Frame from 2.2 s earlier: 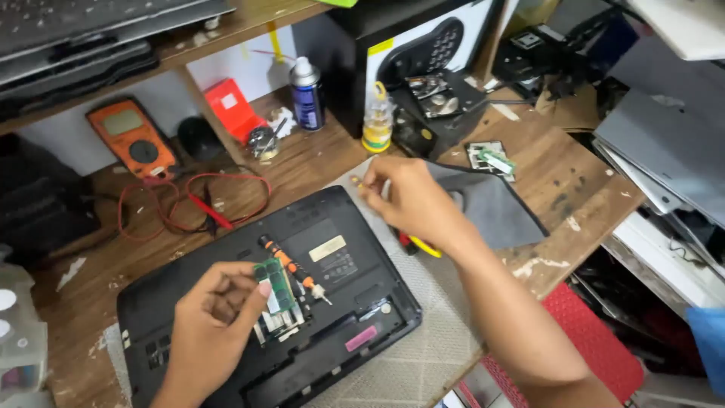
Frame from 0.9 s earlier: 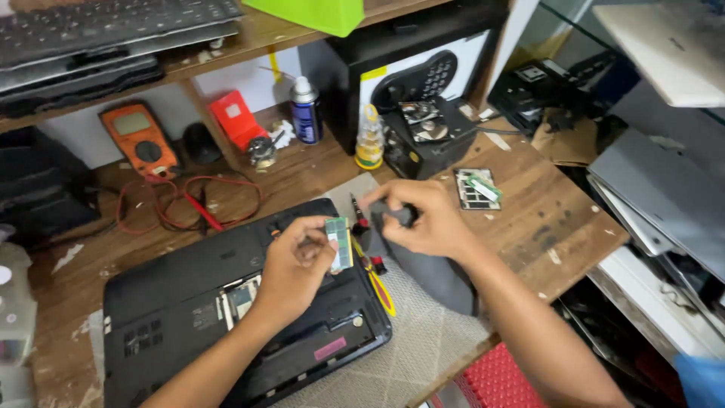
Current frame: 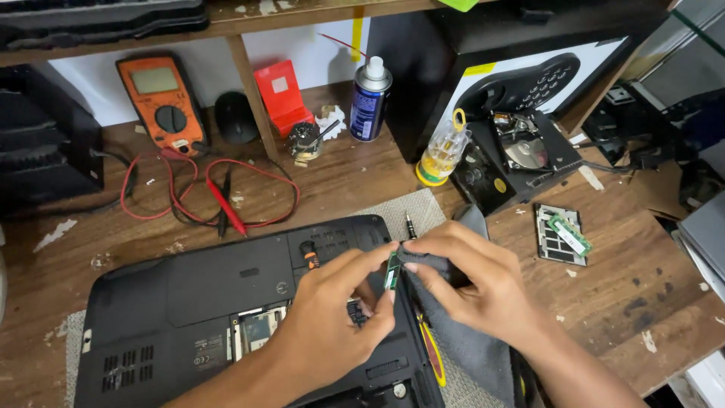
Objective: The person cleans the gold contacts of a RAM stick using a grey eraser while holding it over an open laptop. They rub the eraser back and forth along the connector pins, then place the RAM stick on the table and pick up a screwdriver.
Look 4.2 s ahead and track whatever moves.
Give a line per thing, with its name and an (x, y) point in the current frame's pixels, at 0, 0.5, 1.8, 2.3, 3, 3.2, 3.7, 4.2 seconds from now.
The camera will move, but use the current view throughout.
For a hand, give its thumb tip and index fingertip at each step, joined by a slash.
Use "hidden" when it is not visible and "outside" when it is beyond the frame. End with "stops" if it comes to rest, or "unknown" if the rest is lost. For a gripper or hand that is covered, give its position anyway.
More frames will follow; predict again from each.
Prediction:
grey cleaning cloth: (459, 332) (463, 342) stops
right hand: (409, 270)/(408, 248) (409, 273)/(400, 266) (412, 279)/(436, 275) (411, 270)/(436, 267) (412, 272)/(430, 275) (412, 279)/(429, 281) (412, 274)/(432, 283) (414, 270)/(437, 280)

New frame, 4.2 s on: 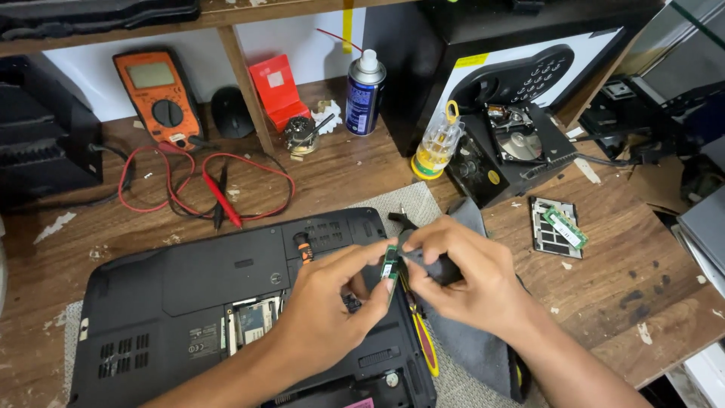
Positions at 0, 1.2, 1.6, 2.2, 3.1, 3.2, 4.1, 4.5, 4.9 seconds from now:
green RAM stick: (390, 266) (390, 278) (396, 291) (394, 292) (390, 289) (388, 288) (389, 282) (392, 286) (387, 278)
grey cleaning cloth: (462, 337) (464, 339) (471, 342) (474, 348) (476, 357) (476, 363) (476, 361) (478, 360) (478, 371)
left hand: (387, 284)/(397, 244) (395, 323)/(399, 231) (407, 337)/(401, 243) (405, 340)/(401, 247) (400, 342)/(393, 252) (398, 341)/(393, 250) (395, 335)/(395, 240) (396, 344)/(396, 245) (393, 332)/(394, 236)
right hand: (407, 259)/(429, 268) (403, 262)/(424, 267) (406, 281)/(430, 284) (408, 283)/(433, 291) (402, 298)/(442, 299) (402, 312)/(442, 314) (403, 299)/(444, 300) (406, 297)/(448, 300) (401, 318)/(443, 315)

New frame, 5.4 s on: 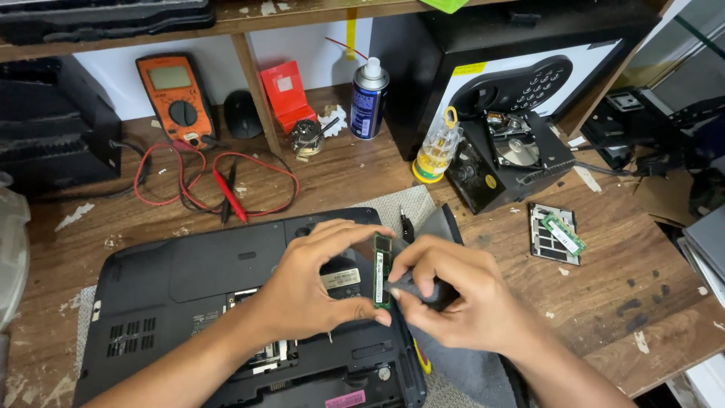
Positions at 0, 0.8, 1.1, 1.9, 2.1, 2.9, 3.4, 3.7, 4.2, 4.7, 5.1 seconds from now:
green RAM stick: (382, 271) (382, 270) (384, 276) (388, 288) (387, 288) (386, 284) (387, 285) (386, 283) stops
grey cleaning cloth: (462, 357) (463, 353) (464, 347) (462, 345) (463, 346) (461, 340) (462, 341) (461, 340) (460, 338) (461, 349) (461, 336)
left hand: (386, 323)/(389, 232) (387, 323)/(387, 230) (389, 329)/(392, 233) (386, 340)/(393, 245) (386, 341)/(396, 245) (388, 338)/(401, 235) (389, 340)/(400, 241) (388, 337)/(398, 239) (390, 335)/(401, 235) (386, 325)/(393, 228) (385, 327)/(394, 242)
right hand: (396, 291)/(432, 296) (397, 286)/(426, 295) (398, 274)/(429, 284) (400, 271)/(436, 284) (402, 276)/(433, 288) (407, 264)/(434, 275) (403, 266)/(433, 279) (404, 266)/(435, 279) (408, 261)/(435, 276) (402, 283)/(433, 296) (418, 263)/(446, 271)

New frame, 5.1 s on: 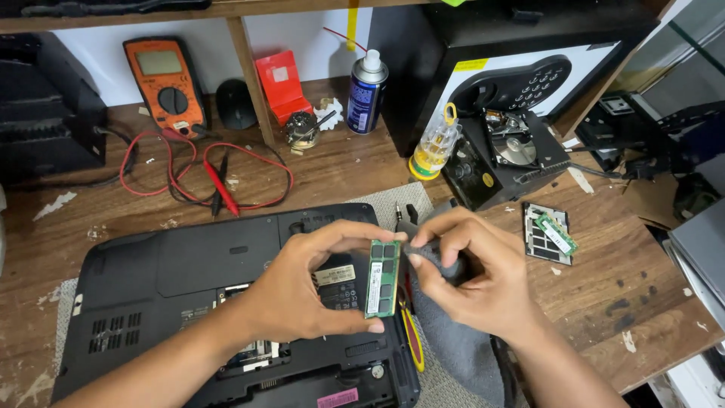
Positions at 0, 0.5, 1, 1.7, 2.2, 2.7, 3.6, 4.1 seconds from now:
green RAM stick: (382, 279) (384, 280) (380, 273) (375, 261) (372, 255) (375, 269) (377, 271) (369, 246)
grey cleaning cloth: (460, 337) (461, 339) (465, 341) (460, 351) (457, 358) (454, 369) (461, 373) (461, 331)
left hand: (383, 326)/(394, 240) (384, 328)/(397, 240) (382, 321)/(393, 232) (379, 304)/(385, 217) (377, 298)/(376, 211) (381, 316)/(378, 228) (381, 319)/(383, 235) (373, 282)/(387, 210)
right hand: (417, 262)/(445, 271) (412, 264)/(447, 279) (413, 265)/(443, 280) (396, 286)/(436, 298) (393, 302)/(431, 313) (388, 314)/(430, 320) (396, 321)/(439, 329) (416, 250)/(448, 271)

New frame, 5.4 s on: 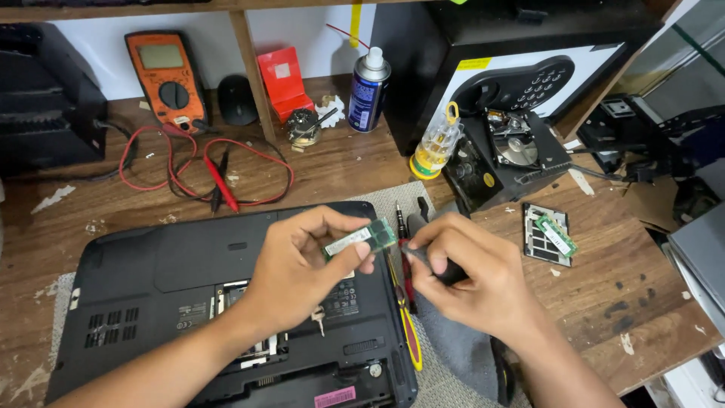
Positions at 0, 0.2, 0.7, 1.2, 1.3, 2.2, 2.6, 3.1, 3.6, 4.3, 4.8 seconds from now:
green RAM stick: (359, 240) (393, 270) (383, 250) (384, 263) (385, 264) (385, 294) (386, 282) (386, 281) (384, 278) (388, 293) (388, 291)
grey cleaning cloth: (459, 335) (453, 326) (458, 341) (456, 343) (455, 346) (456, 367) (457, 364) (452, 357) (453, 380) (459, 367) (456, 342)
left hand: (369, 250)/(372, 228) (374, 268)/(384, 270) (367, 266)/(386, 253) (384, 305)/(399, 241) (381, 311)/(395, 219) (386, 346)/(401, 253) (389, 335)/(399, 243) (391, 338)/(396, 244) (389, 332)/(395, 242) (387, 349)/(402, 251) (389, 345)/(409, 251)
right hand: (408, 257)/(439, 277) (425, 251)/(452, 270) (398, 281)/(424, 286) (396, 283)/(421, 285) (393, 286)/(419, 290) (387, 311)/(425, 314) (394, 302)/(429, 311) (393, 287)/(426, 297) (388, 325)/(428, 323) (393, 308)/(420, 310) (411, 268)/(431, 275)

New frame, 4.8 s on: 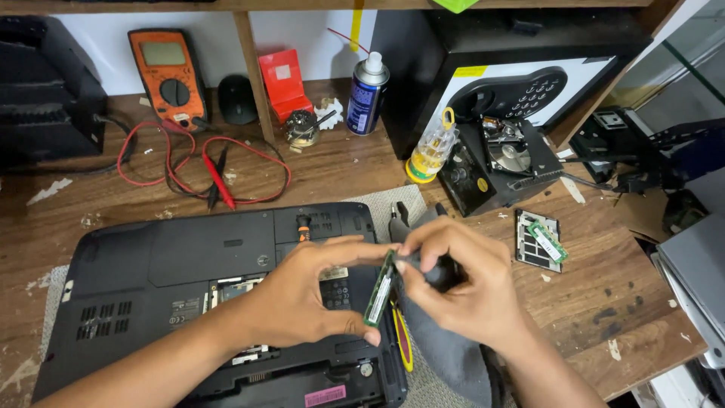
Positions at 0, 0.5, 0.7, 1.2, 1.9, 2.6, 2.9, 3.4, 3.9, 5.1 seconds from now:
green RAM stick: (381, 289) (380, 284) (378, 284) (379, 281) (382, 290) (380, 289) (370, 264) (376, 273) (373, 269) (366, 260)
grey cleaning cloth: (446, 341) (443, 340) (443, 345) (442, 336) (443, 342) (438, 342) (446, 339) (442, 339) (440, 339) (440, 369)
left hand: (381, 342)/(403, 251) (378, 335)/(394, 243) (376, 338)/(394, 241) (375, 334)/(392, 244) (380, 342)/(403, 256) (377, 340)/(399, 252) (375, 320)/(386, 220) (372, 326)/(391, 230) (370, 321)/(384, 227) (372, 313)/(375, 216)
right hand: (404, 268)/(424, 275) (402, 263)/(422, 277) (399, 277)/(426, 285) (405, 253)/(436, 269) (401, 264)/(429, 279) (399, 260)/(431, 281) (402, 257)/(432, 275) (406, 254)/(443, 277) (400, 262)/(429, 279) (387, 308)/(424, 321)

